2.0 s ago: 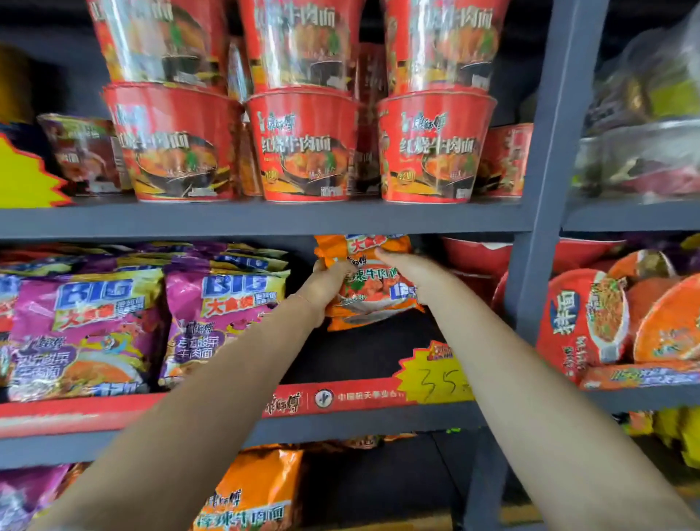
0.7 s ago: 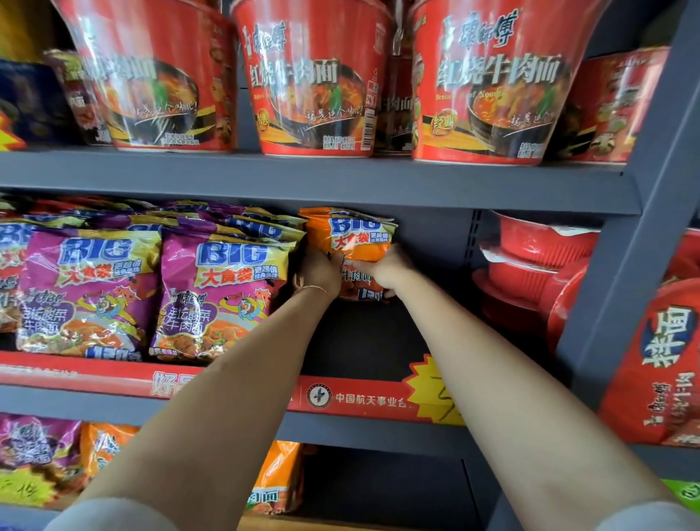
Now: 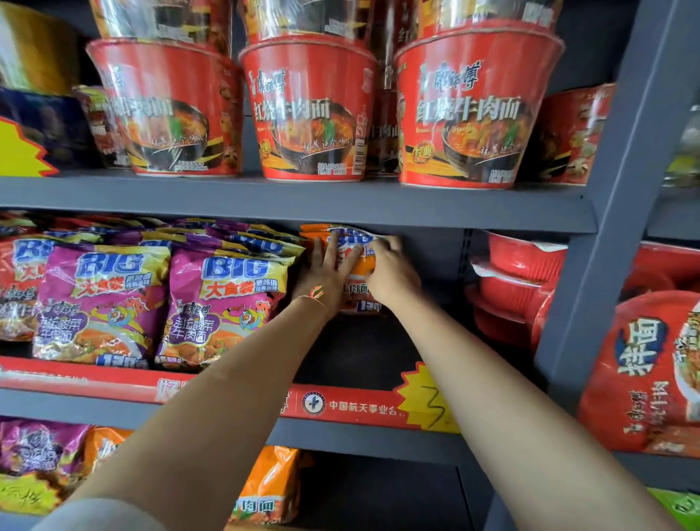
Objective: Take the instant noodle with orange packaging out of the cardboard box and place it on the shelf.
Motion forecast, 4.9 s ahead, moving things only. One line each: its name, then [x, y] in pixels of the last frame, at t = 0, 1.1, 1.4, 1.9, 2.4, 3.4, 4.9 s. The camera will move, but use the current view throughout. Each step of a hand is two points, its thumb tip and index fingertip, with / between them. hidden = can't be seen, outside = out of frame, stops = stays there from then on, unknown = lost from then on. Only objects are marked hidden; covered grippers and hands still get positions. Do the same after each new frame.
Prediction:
left hand: [325, 291]/[357, 239] outside unknown
right hand: [373, 273]/[373, 243] outside unknown

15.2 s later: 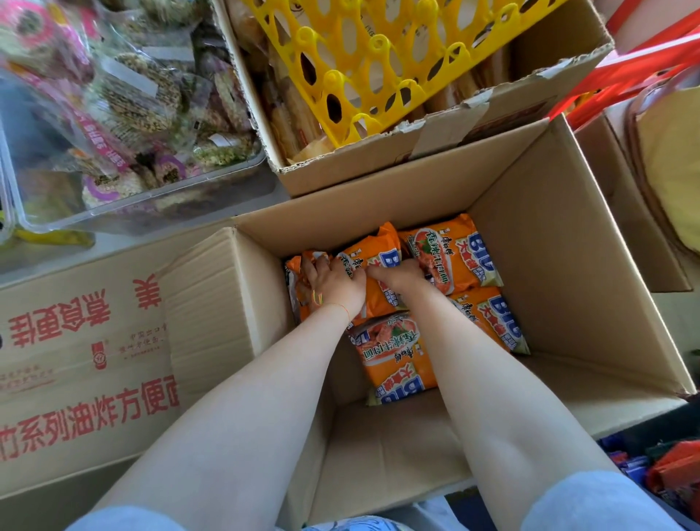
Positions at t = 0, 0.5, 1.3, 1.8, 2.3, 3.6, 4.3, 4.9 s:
orange instant noodle packets: [366, 272] [400, 266] hidden hidden hidden hidden hidden hidden
left hand: [356, 264]/[334, 257] [383, 251]/[357, 243] unknown
right hand: [361, 263]/[397, 263] [394, 258]/[430, 249] unknown

